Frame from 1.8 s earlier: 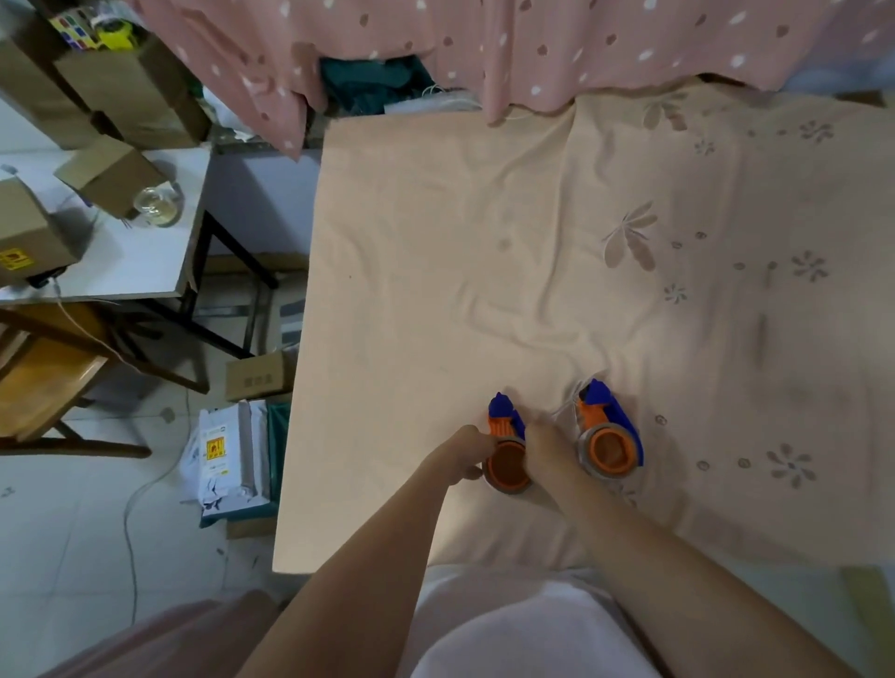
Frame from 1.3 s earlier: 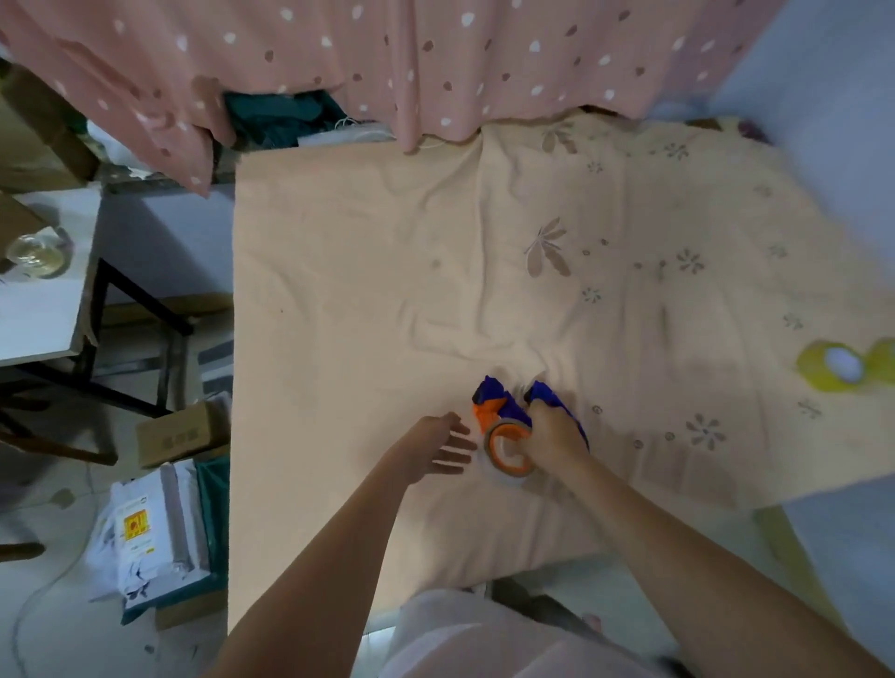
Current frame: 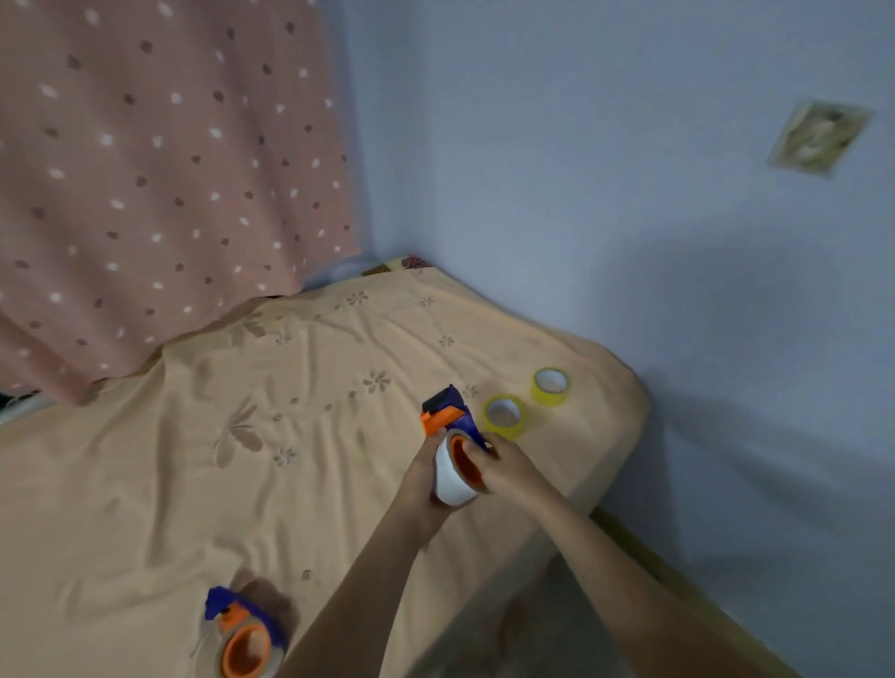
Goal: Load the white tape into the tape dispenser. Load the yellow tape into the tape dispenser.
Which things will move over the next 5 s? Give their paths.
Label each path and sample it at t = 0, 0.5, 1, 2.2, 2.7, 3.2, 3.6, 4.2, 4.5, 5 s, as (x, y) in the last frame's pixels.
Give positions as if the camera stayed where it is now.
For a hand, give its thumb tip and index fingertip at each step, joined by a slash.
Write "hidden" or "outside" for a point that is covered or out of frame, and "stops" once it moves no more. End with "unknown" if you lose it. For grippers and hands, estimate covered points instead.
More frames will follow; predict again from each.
blue and orange tape dispenser: (456, 438) (489, 376) (483, 362) (450, 337) (426, 374) (421, 383) (422, 386) (428, 398) (417, 388) (439, 333)
white tape roll with green core: (457, 470) (491, 404) (486, 388) (461, 366) (458, 340) (460, 385) (462, 382) stops
yellow tape roll: (505, 414) (505, 414) (505, 414) (505, 414) (505, 414) (505, 414) (505, 414) (497, 419) (475, 372) (465, 339)
left hand: (448, 430)/(472, 437) (479, 363)/(493, 380) (469, 364)/(480, 367) (439, 341)/(448, 338) (416, 374)/(414, 379) (407, 379)/(408, 388) (411, 383)/(408, 394) (428, 396)/(414, 403) (414, 386)/(397, 390) (434, 337)/(431, 333)
right hand: (462, 439)/(462, 450) (515, 378)/(507, 387) (499, 363)/(490, 359) (460, 356)/(448, 326) (456, 336)/(450, 318) (458, 393)/(455, 363) (459, 386)/(469, 358) (509, 430)/(485, 394) (482, 372)/(471, 352) (482, 339)/(459, 316)

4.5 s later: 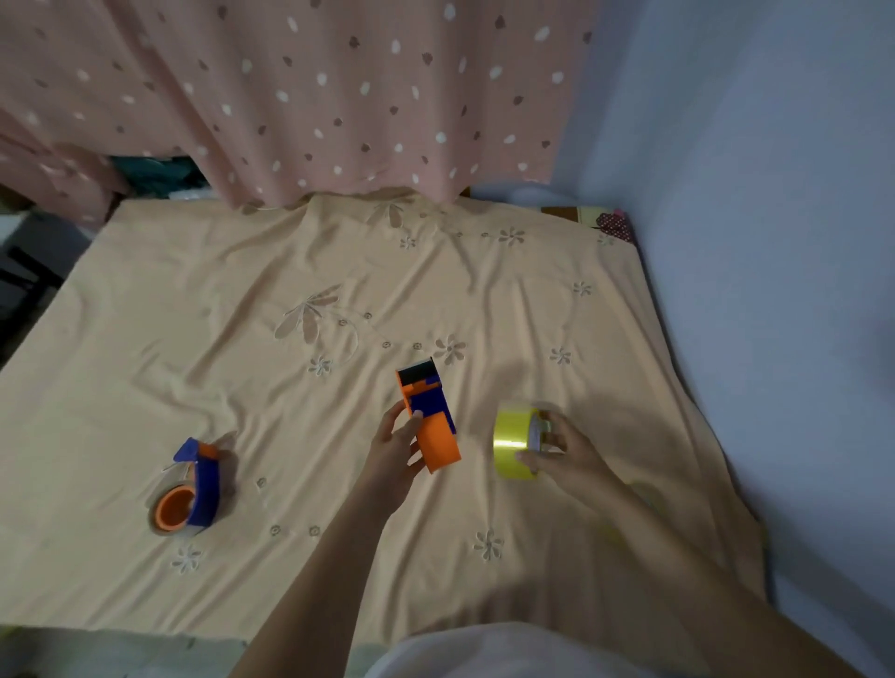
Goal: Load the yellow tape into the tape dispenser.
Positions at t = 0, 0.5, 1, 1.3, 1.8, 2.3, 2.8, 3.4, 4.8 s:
blue and orange tape dispenser: (429, 414) (483, 381) (499, 372) (518, 368) (466, 391) (279, 483) outside outside outside
yellow tape roll: (519, 443) (507, 413) (493, 405) (506, 402) (458, 418) (301, 499) (40, 591) outside outside
left hand: (421, 413)/(412, 398) (465, 384)/(478, 369) (505, 415)/(503, 388) (512, 414)/(516, 386) (454, 413)/(450, 407) (279, 494)/(294, 493) (5, 600)/(40, 583) outside outside
right hand: (516, 458)/(529, 419) (512, 442)/(520, 379) (518, 410)/(521, 365) (517, 403)/(523, 387) (477, 408)/(486, 419) (319, 489)/(328, 503) (63, 584)/(64, 596) outside/(12, 519) (20, 504)/(31, 509)

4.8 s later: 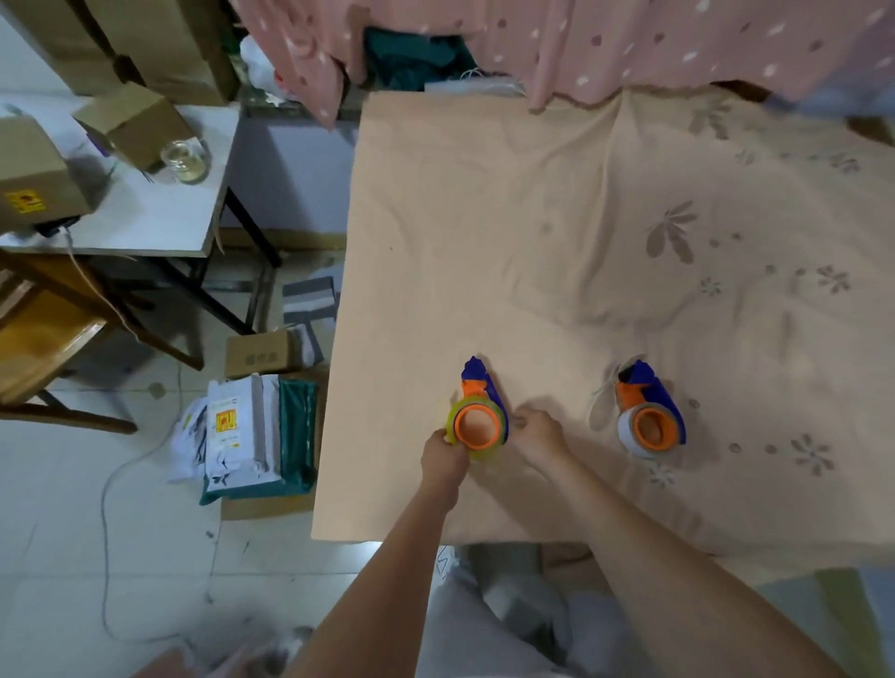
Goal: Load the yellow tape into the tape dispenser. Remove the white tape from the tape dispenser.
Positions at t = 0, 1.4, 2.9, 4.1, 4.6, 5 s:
blue and orange tape dispenser: (649, 408) (689, 393) outside outside outside outside
white tape roll: (649, 431) (694, 416) outside outside outside outside
left hand: (467, 444)/(468, 446) (676, 428)/(666, 432) outside outside outside outside
right hand: (513, 429)/(508, 434) (698, 416)/(714, 421) outside outside outside outside

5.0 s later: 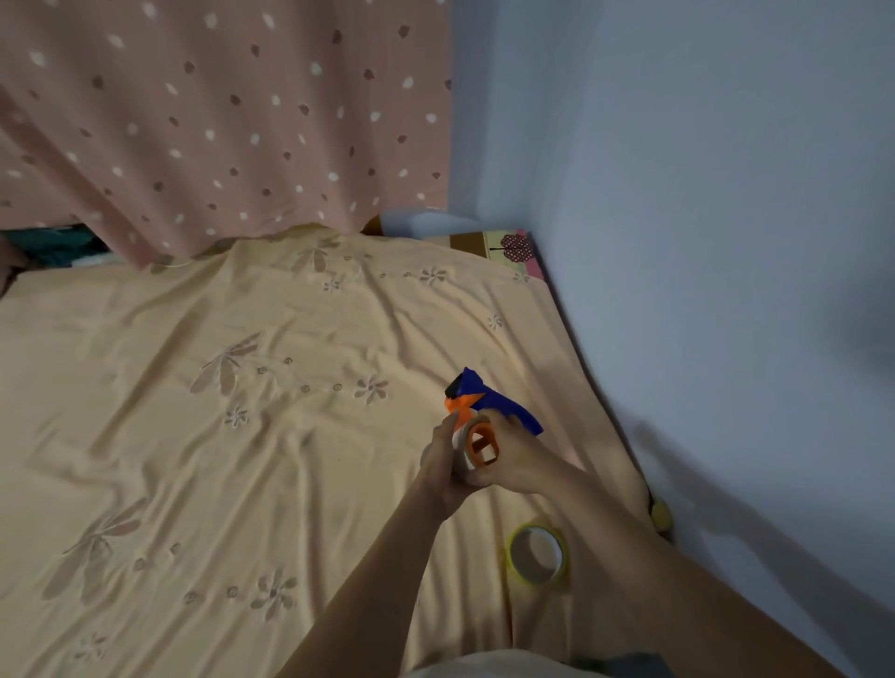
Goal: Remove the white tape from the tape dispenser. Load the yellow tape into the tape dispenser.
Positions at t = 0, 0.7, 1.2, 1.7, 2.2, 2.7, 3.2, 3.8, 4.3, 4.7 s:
blue and orange tape dispenser: (484, 417) (422, 420) (414, 437) (444, 468) (420, 455) (430, 426) (411, 442) (300, 565) outside outside
white tape roll: (475, 447) (505, 418) (511, 456) (519, 459) (519, 459) (519, 459) (519, 459) (519, 459) (519, 459) hidden
yellow tape roll: (537, 555) (537, 555) (537, 555) (524, 551) (473, 462) (426, 467) (393, 467) (290, 606) outside outside
left hand: (466, 411)/(487, 423) (402, 419)/(402, 420) (400, 437)/(395, 436) (435, 470)/(425, 464) (413, 457)/(407, 448) (400, 437)/(425, 427) (387, 464)/(391, 445) (296, 601)/(287, 576) outside outside
right hand: (461, 476)/(473, 421) (494, 443)/(516, 388) (496, 478)/(524, 429) (501, 580)/(543, 519) (464, 469)/(478, 462) (411, 459)/(436, 441) (433, 430)/(457, 428) (325, 588)/(328, 603) outside outside

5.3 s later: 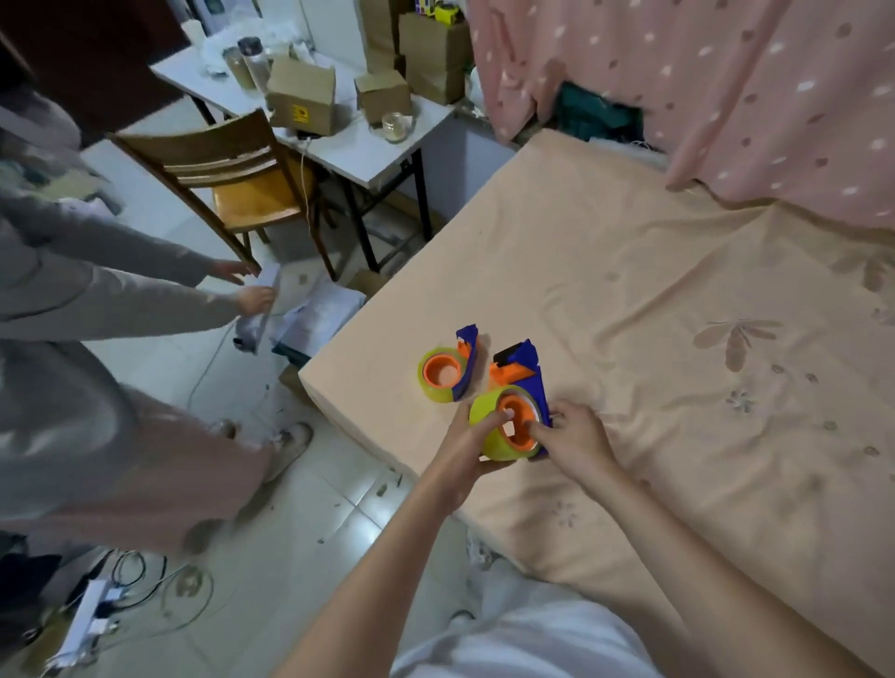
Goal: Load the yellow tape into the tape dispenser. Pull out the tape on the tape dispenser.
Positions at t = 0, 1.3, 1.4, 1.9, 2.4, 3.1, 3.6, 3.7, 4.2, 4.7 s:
blue and orange tape dispenser: (519, 397) (540, 274) (549, 272) (549, 278) (544, 291) (539, 295) (544, 295) (544, 296) (546, 297) (543, 282)
yellow tape roll: (505, 424) (520, 293) (527, 293) (524, 306) (517, 316) (521, 328) (521, 325) (521, 324) (523, 325) (522, 311)
left hand: (513, 409)/(501, 392) (537, 326)/(542, 272) (541, 329)/(550, 273) (545, 315)/(548, 278) (536, 326)/(541, 287) (540, 310)/(543, 305) (535, 326)/(545, 295) (535, 327)/(545, 291) (527, 340)/(541, 288) (526, 321)/(545, 275)
right hand: (522, 423)/(529, 422) (522, 286)/(539, 262) (521, 285)/(531, 269) (531, 282)/(528, 284) (525, 295)/(523, 299) (542, 274)/(540, 282) (577, 263)/(571, 267) (583, 263)/(573, 266) (598, 243)/(588, 252) (583, 223)/(578, 231)

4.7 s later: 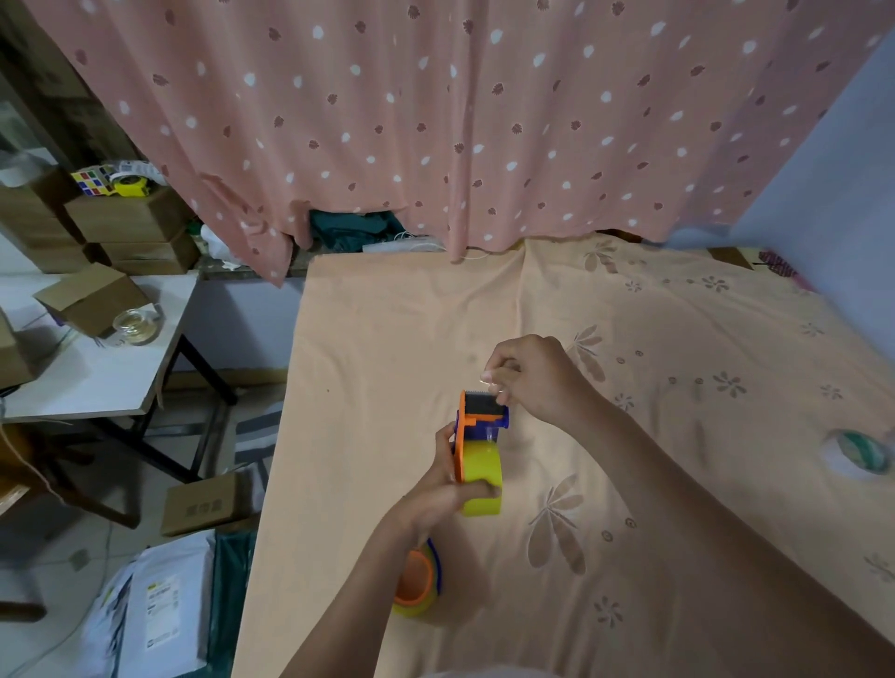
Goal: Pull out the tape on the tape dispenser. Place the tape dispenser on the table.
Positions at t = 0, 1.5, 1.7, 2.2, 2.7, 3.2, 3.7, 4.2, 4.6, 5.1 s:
blue and orange tape dispenser: (478, 436) (500, 467) (498, 461) (469, 460) (461, 445) (482, 444) (491, 475) (505, 499) (510, 493) (508, 501)
yellow tape roll: (481, 478) (489, 512) (486, 507) (454, 498) (449, 480) (470, 475) (491, 497) (509, 518) (515, 512) (511, 525)
left hand: (499, 490)/(469, 424) (513, 517)/(502, 461) (507, 519)/(502, 461) (439, 486)/(478, 479) (435, 442)/(489, 441) (455, 435)/(482, 432) (482, 458)/(496, 468) (518, 487)/(517, 509) (536, 494)/(511, 508) (514, 506)/(494, 511)
right hand: (495, 372)/(495, 382) (520, 372)/(527, 377) (520, 362)/(526, 367) (519, 369)/(506, 367) (515, 379)/(503, 372) (513, 443)/(500, 428) (507, 477)/(492, 479) (516, 508)/(501, 503) (520, 500)/(507, 497) (511, 515)/(498, 514)

